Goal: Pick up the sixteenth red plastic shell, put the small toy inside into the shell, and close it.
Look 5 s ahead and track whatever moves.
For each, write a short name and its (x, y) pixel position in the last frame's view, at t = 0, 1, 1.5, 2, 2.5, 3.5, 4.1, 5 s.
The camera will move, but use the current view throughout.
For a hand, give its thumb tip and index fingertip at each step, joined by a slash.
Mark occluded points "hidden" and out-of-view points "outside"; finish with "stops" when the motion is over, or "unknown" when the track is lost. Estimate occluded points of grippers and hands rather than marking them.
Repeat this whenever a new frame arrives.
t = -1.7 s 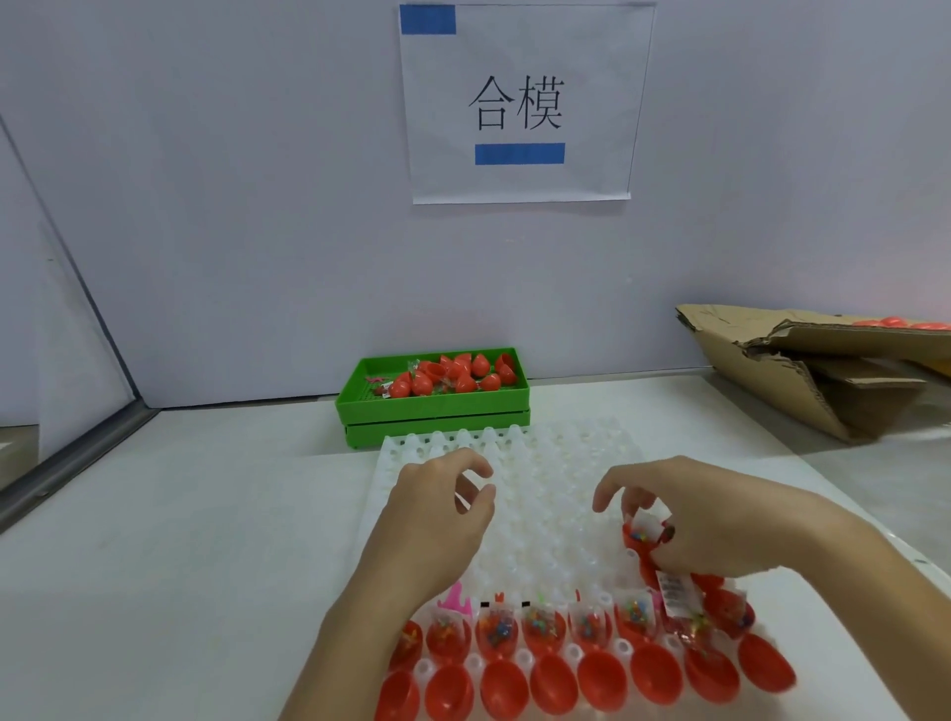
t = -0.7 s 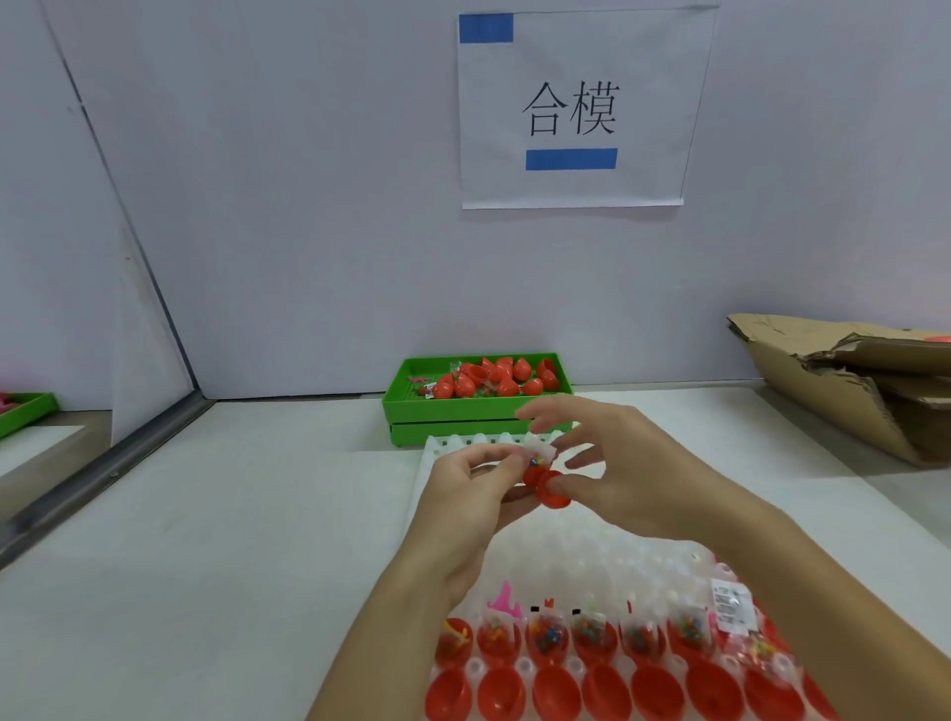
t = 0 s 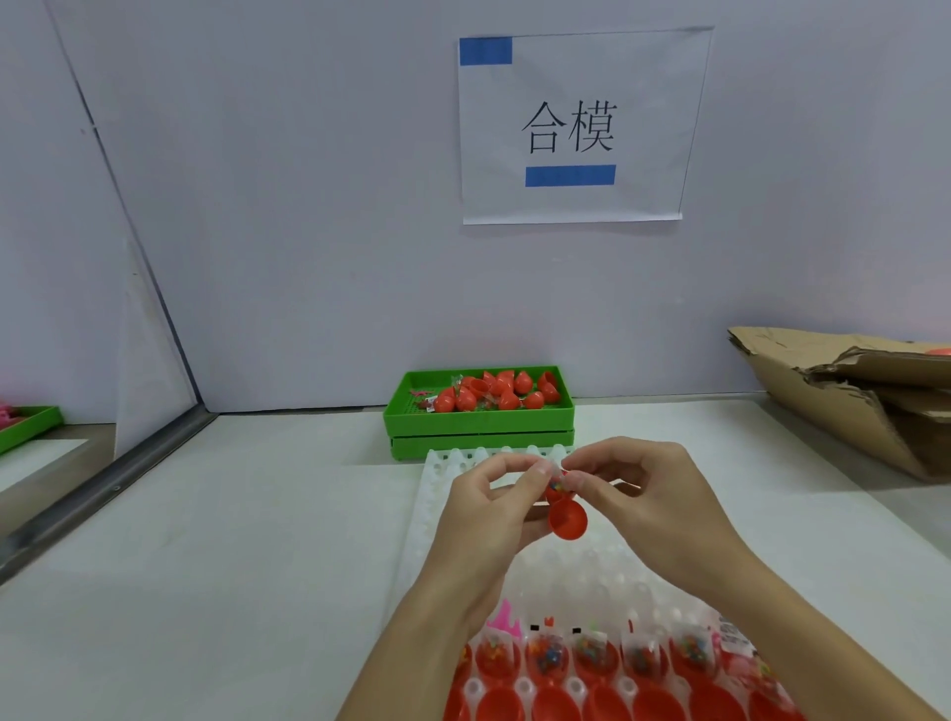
red plastic egg shell with toy: (565, 507) (562, 508) (567, 509) (566, 507) (563, 510) (548, 478) (559, 458) (565, 472)
left hand: (549, 463)/(556, 466) (552, 471)/(553, 462) (553, 473)/(554, 465) (543, 478)/(552, 465) (549, 464)/(551, 461) (520, 449)/(528, 450) (537, 446)/(542, 434) (564, 480)/(572, 444)
right hand: (565, 476)/(560, 470) (560, 472)/(560, 472) (565, 467)/(564, 470) (560, 467)/(561, 468) (555, 486)/(551, 469) (538, 507)/(544, 463) (580, 456)/(572, 436) (585, 479)/(568, 441)

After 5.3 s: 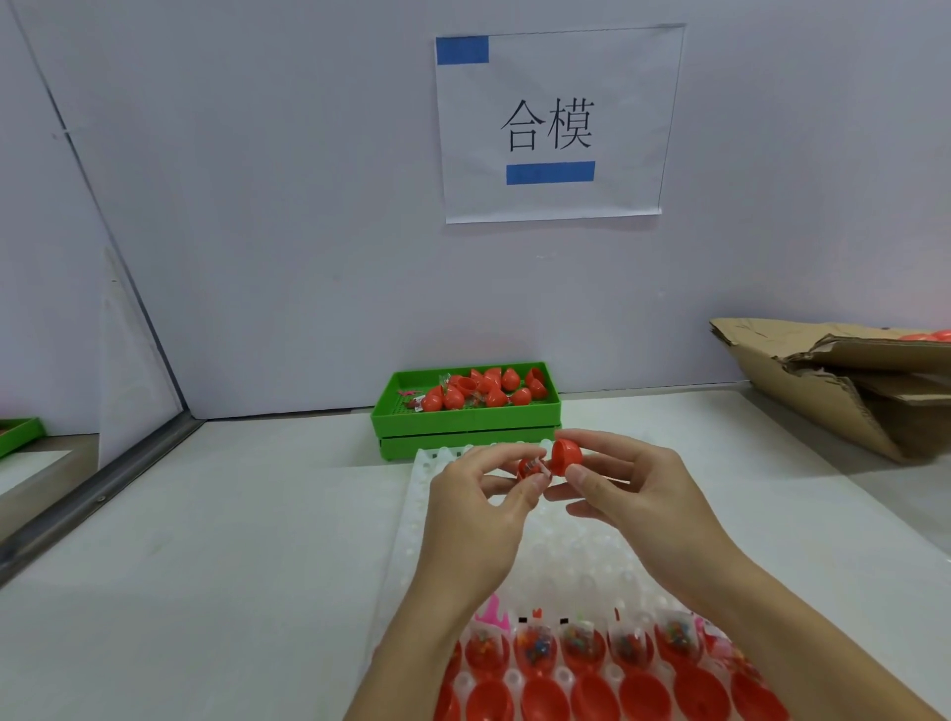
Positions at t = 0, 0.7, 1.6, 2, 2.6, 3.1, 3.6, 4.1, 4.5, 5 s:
red plastic egg shell with toy: (551, 462) (563, 463) (574, 458) (564, 470) (570, 467) (562, 461) (564, 463) (565, 461) (557, 455) (567, 461)
left hand: (545, 468)/(553, 442) (530, 461)/(551, 449) (559, 475)/(561, 474) (545, 470)/(552, 472) (556, 466)/(560, 448) (562, 472)/(566, 433) (556, 461)/(569, 458) (552, 471)/(565, 431) stops
right hand: (565, 466)/(554, 430) (555, 466)/(560, 431) (564, 473)/(571, 438) (561, 484)/(555, 439) (562, 488)/(557, 446) (564, 483)/(561, 436) (560, 487)/(561, 436) (560, 487)/(561, 436) (567, 486)/(561, 425) (580, 468)/(560, 439)

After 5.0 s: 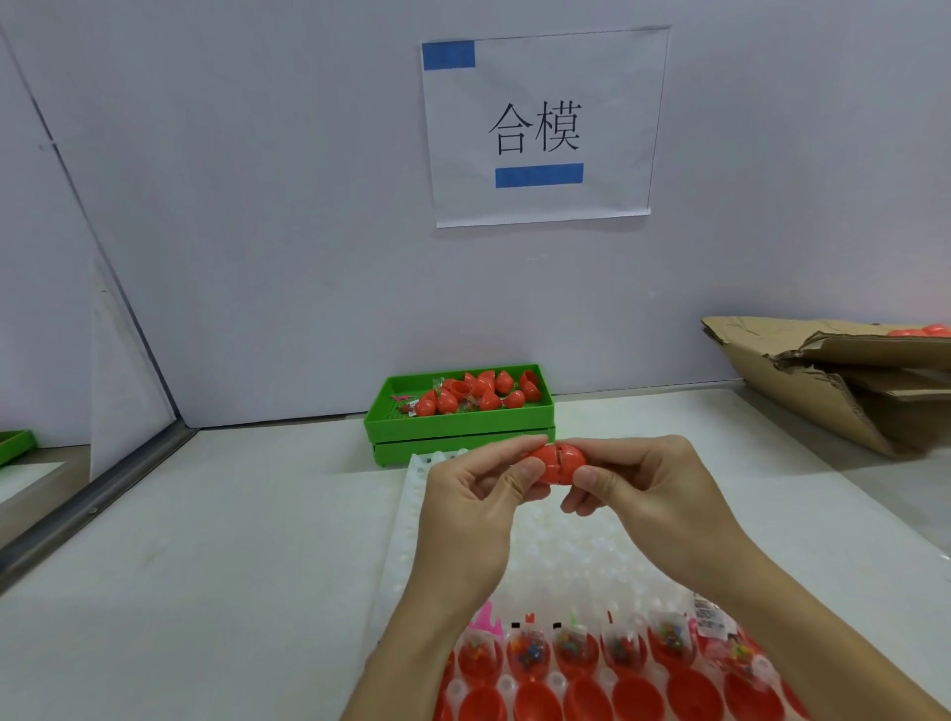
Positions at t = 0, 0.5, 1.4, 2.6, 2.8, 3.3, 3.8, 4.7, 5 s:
red plastic egg shell with toy: (557, 464) (564, 464) (565, 485) (550, 459) (552, 475) (549, 482) (541, 462) (556, 469) (559, 472)
left hand: (543, 460)/(549, 431) (554, 467)/(560, 435) (539, 487)/(563, 449) (548, 465)/(541, 431) (545, 478)/(551, 456) (545, 490)/(555, 469) (546, 466)/(541, 441) (578, 479)/(558, 429) (587, 486)/(562, 432)
right hand: (572, 471)/(550, 442) (572, 475)/(552, 443) (580, 489)/(547, 480) (565, 470)/(556, 440) (566, 476)/(556, 463) (564, 481)/(557, 476) (555, 470)/(550, 441) (556, 472)/(531, 452) (559, 479)/(536, 454)

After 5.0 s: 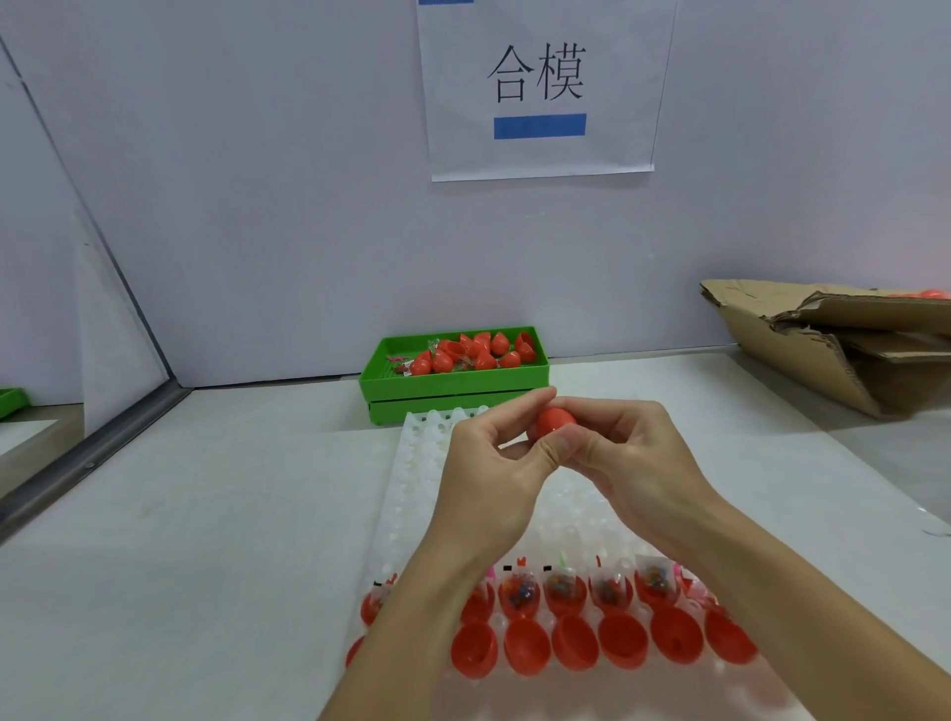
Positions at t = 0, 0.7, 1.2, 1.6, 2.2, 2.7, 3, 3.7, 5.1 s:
red plastic egg shell with toy: (553, 424) (527, 395) (517, 404) (525, 418) (546, 411) (517, 400) (532, 418) (548, 407) hidden
left hand: (580, 436)/(556, 385) (522, 401)/(543, 397) (537, 413)/(512, 396) (556, 427)/(532, 401) (561, 420)/(548, 381) (534, 407)/(519, 377) (551, 429)/(546, 381) (524, 400)/(534, 393) (467, 425)/(487, 427)
right hand: (552, 430)/(530, 407) (592, 370)/(534, 433) (568, 404)/(551, 425) (539, 411)/(531, 408) (566, 395)/(522, 423) (562, 413)/(530, 420) (534, 419)/(528, 421) (543, 410)/(540, 402) (700, 439)/(673, 453)

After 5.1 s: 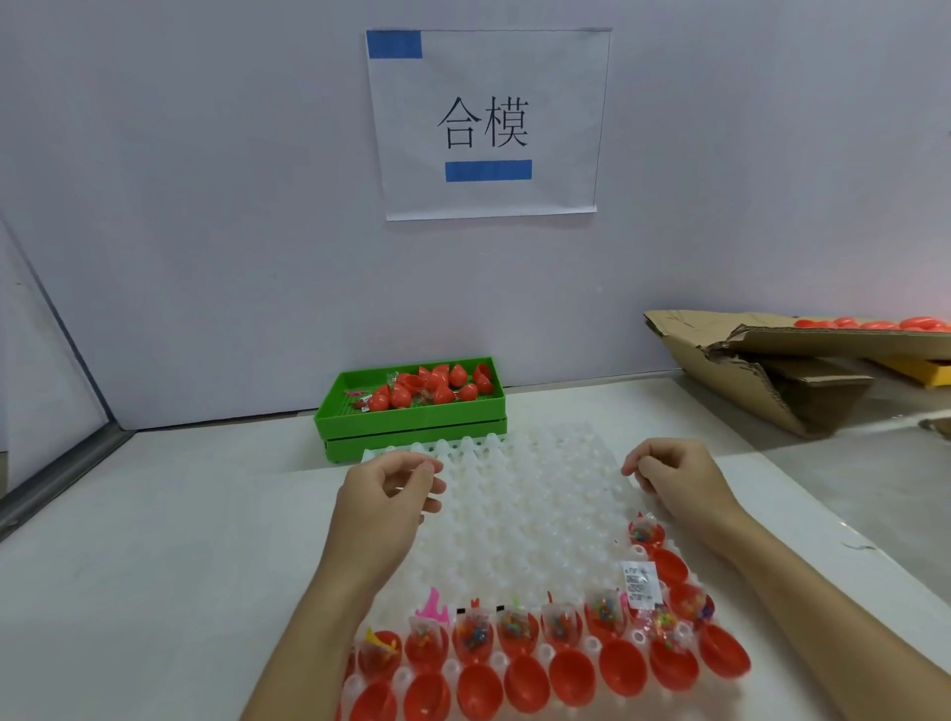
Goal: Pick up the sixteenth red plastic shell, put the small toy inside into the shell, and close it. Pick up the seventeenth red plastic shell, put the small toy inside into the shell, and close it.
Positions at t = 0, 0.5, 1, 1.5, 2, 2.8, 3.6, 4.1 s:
red plastic egg shell with toy: (655, 546) (655, 546) (656, 548) (650, 510) (560, 486) (482, 470) (480, 462) (464, 470)
left hand: (421, 464)/(441, 466) (440, 468)/(461, 471) (445, 472)/(466, 473) (454, 470)/(472, 472) (528, 524)/(523, 479) (485, 473)/(481, 463) (476, 468)/(473, 438) (477, 461)/(478, 450)
right hand: (647, 465)/(622, 481) (653, 542)/(619, 522) (655, 557)/(630, 528) (642, 512)/(626, 489) (545, 478)/(571, 489) (509, 458)/(498, 440) (512, 472)/(500, 451) (490, 482)/(485, 455)

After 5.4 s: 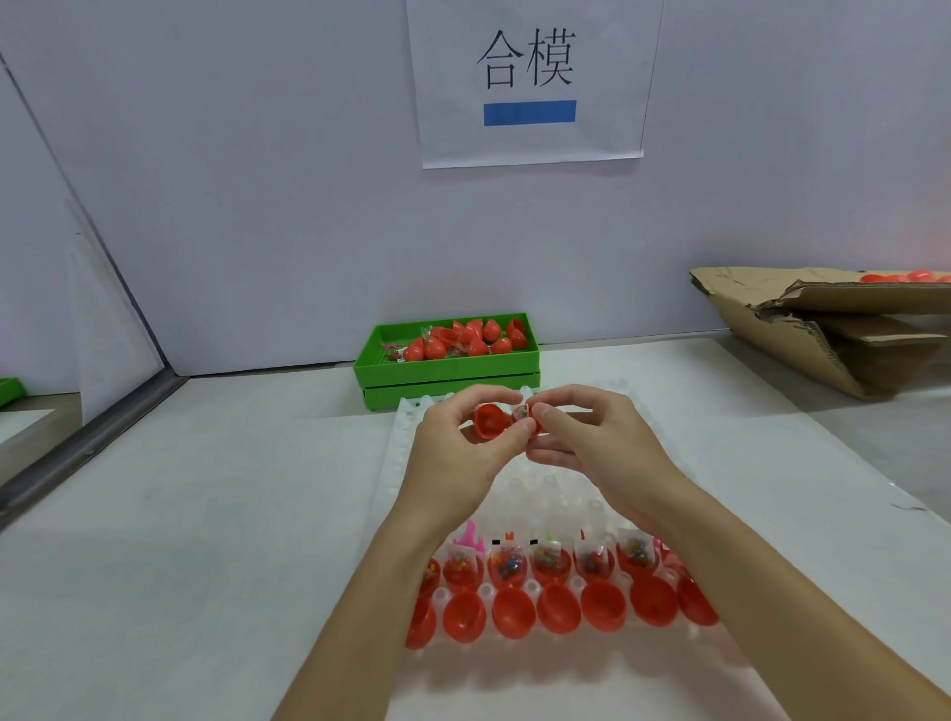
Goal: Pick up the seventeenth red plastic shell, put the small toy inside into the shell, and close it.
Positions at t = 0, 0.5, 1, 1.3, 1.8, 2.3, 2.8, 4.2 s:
right hand: (534, 407)/(522, 407) (534, 410)/(522, 409) (534, 413)/(524, 411) (531, 411)/(523, 411) (531, 414)/(521, 413) (532, 403)/(520, 412) (531, 405)/(521, 411) (539, 410)/(521, 387)

